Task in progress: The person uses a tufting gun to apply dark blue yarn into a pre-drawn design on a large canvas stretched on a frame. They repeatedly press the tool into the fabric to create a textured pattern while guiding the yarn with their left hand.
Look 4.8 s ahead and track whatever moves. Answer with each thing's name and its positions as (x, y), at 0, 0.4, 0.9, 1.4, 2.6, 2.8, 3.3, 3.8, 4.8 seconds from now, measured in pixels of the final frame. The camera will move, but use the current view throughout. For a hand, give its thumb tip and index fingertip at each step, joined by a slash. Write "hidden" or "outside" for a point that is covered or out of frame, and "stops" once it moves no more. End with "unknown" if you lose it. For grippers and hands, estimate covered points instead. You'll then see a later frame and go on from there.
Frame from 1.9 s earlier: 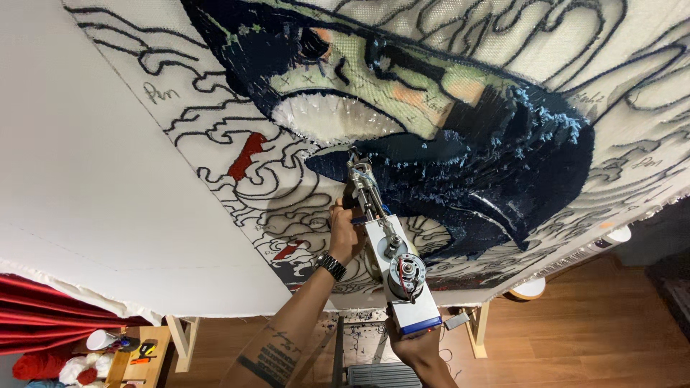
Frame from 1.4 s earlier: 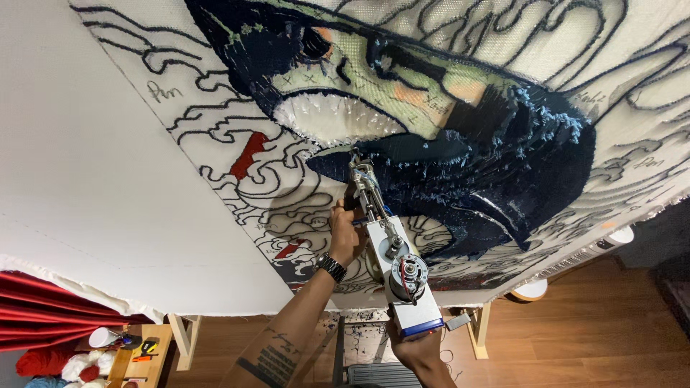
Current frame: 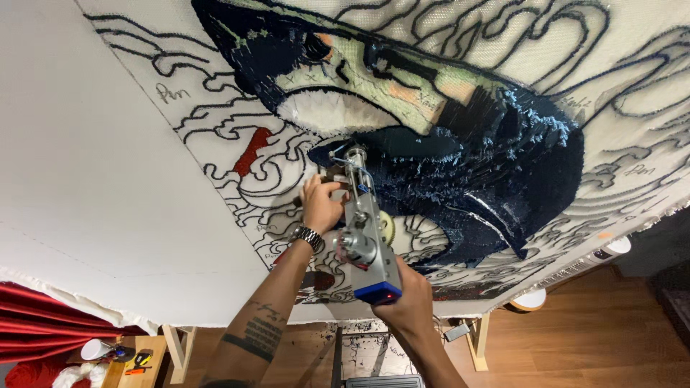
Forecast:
white and blue tufting gun: (365, 231) (373, 223) (387, 220) (380, 225) (380, 220) (381, 222) (415, 236) (405, 245) (398, 250)
left hand: (349, 192)/(347, 191) (350, 190)/(344, 185) (349, 190)/(342, 187) (348, 188)/(338, 177) (350, 185)/(339, 164) (355, 186)/(343, 167) (378, 208)/(373, 218) (358, 222)/(359, 226) (367, 220)/(368, 215)
right hand: (372, 297)/(381, 256) (363, 286)/(377, 260) (377, 279)/(386, 273) (366, 290)/(376, 277) (370, 278)/(398, 262) (371, 277)/(399, 261) (408, 303)/(412, 289) (420, 301)/(423, 287) (397, 322)/(400, 303)

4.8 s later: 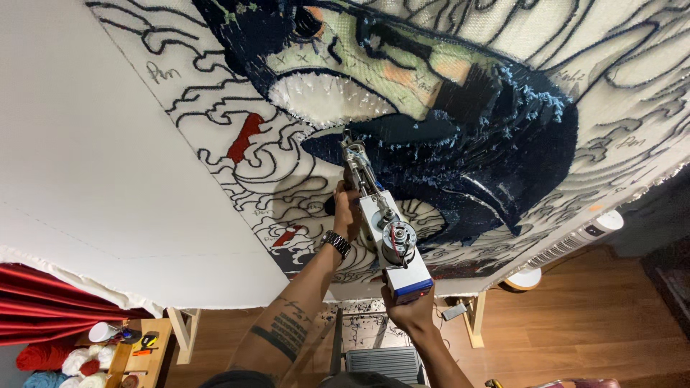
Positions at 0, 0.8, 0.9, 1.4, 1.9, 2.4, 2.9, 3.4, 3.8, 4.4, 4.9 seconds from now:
white and blue tufting gun: (387, 223) (377, 211) (376, 209) (376, 199) (371, 200) (370, 197) (403, 205) (430, 225) (440, 234) (456, 243) (521, 255)
left hand: (358, 196)/(359, 191) (354, 190)/(355, 184) (352, 191)/(357, 186) (351, 182)/(353, 179) (346, 172)/(335, 161) (351, 166)/(335, 155) (359, 182)/(362, 189) (395, 198)/(383, 196) (402, 199)/(398, 192) (410, 218)/(397, 203) (372, 159)/(349, 127)
right hand: (383, 289)/(386, 272) (367, 274)/(384, 259) (366, 275)/(389, 257) (366, 262)/(379, 249) (361, 260)/(365, 247) (368, 254)/(372, 245) (392, 269)/(400, 260) (416, 292)/(415, 263) (423, 302)/(419, 271) (444, 293)/(462, 287) (501, 305)/(511, 296)

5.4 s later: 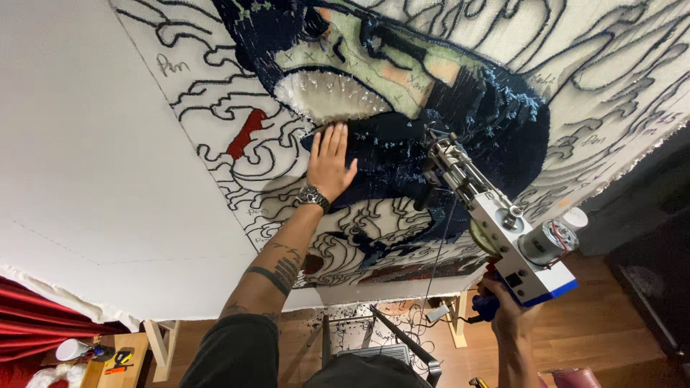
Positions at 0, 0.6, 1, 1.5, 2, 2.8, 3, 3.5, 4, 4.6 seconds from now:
white and blue tufting gun: (500, 231) (476, 233) (470, 237) (429, 213) (415, 206) (422, 207) (424, 208) (416, 207) (416, 202) (402, 189)
left hand: (359, 161)/(348, 128) (367, 159)/(360, 126) (374, 184)/(371, 154) (376, 208)/(362, 196) (382, 196)/(376, 189) (387, 200)/(383, 199) (382, 207)/(379, 206) (382, 192)/(378, 190) (382, 194)/(378, 194) (373, 182)/(363, 177)
right hand: (486, 277)/(493, 268) (468, 280)/(475, 265) (461, 285)/(467, 272) (430, 270)/(436, 252) (410, 256)/(414, 250) (412, 255)/(419, 244) (415, 255)/(422, 248) (410, 257)/(410, 243) (406, 252)/(406, 244) (393, 236)/(396, 229)

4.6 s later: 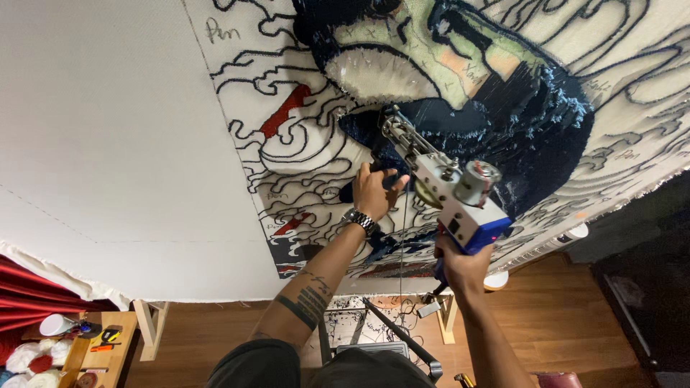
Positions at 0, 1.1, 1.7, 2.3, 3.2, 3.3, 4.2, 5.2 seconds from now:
white and blue tufting gun: (443, 191) (406, 189) (402, 190) (402, 185) (448, 218) (456, 224) stops
left hand: (406, 181)/(395, 174) (364, 154)/(357, 157) (363, 157)/(356, 146) (363, 155)/(356, 141) (418, 192)/(406, 183) (426, 199)/(415, 192) (422, 201)/(418, 199) (416, 211)/(411, 210)
right hand: (438, 239)/(443, 233) (391, 238)/(391, 244) (382, 242)/(388, 241) (378, 239)/(391, 233) (442, 267)/(445, 262) (453, 278)/(453, 270) (468, 278)/(455, 268) (462, 281)/(449, 260)

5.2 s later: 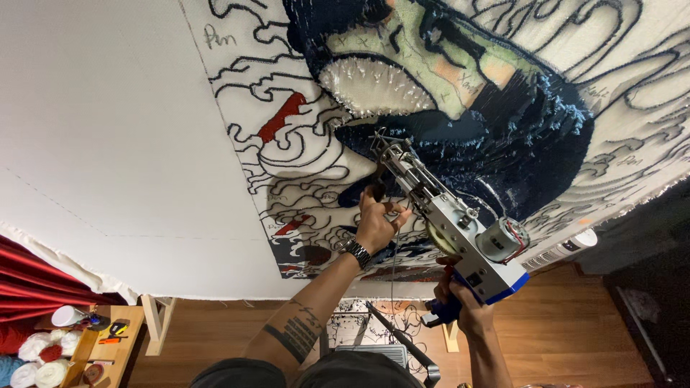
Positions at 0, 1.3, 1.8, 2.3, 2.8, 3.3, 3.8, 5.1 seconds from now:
white and blue tufting gun: (453, 227) (447, 205) (418, 193) (424, 190) (421, 192) (402, 190) (401, 188) (453, 221)
left hand: (410, 212)/(406, 211) (414, 206)/(407, 193) (394, 188)/(388, 177) (383, 176)/(376, 171) (371, 168)/(366, 168) (366, 165)/(359, 151) (366, 163)/(358, 144) (415, 194)/(413, 184)
right hand: (450, 283)/(439, 261) (439, 249)/(439, 246) (419, 248)/(428, 245) (408, 238)/(414, 241) (394, 235)/(401, 247) (384, 245)/(388, 238) (385, 240)/(390, 236) (439, 273)/(438, 257)

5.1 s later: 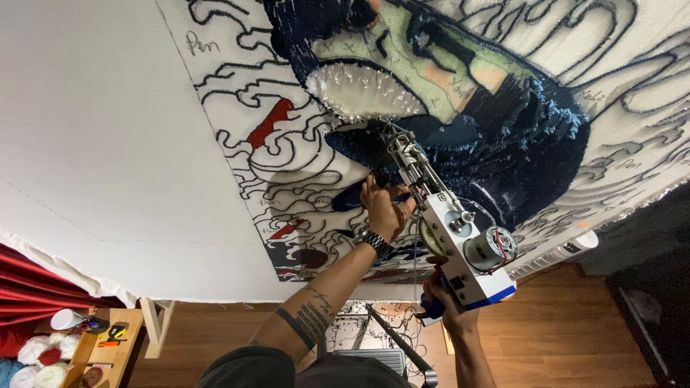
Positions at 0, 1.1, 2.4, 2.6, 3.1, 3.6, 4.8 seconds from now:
white and blue tufting gun: (447, 227) (436, 226) (444, 223) (441, 219) (438, 208) (437, 214) (429, 200)
left hand: (410, 199)/(408, 189) (400, 205)/(395, 205) (400, 211)/(393, 215) (403, 210)/(396, 212) (404, 202)/(396, 203) (406, 205)/(399, 207) (400, 197)/(396, 194)
right hand: (432, 281)/(431, 265) (436, 276)/(421, 261) (427, 276)/(426, 256) (434, 281)/(435, 259) (427, 267)/(426, 246) (426, 273)/(434, 261) (422, 258)/(425, 254)

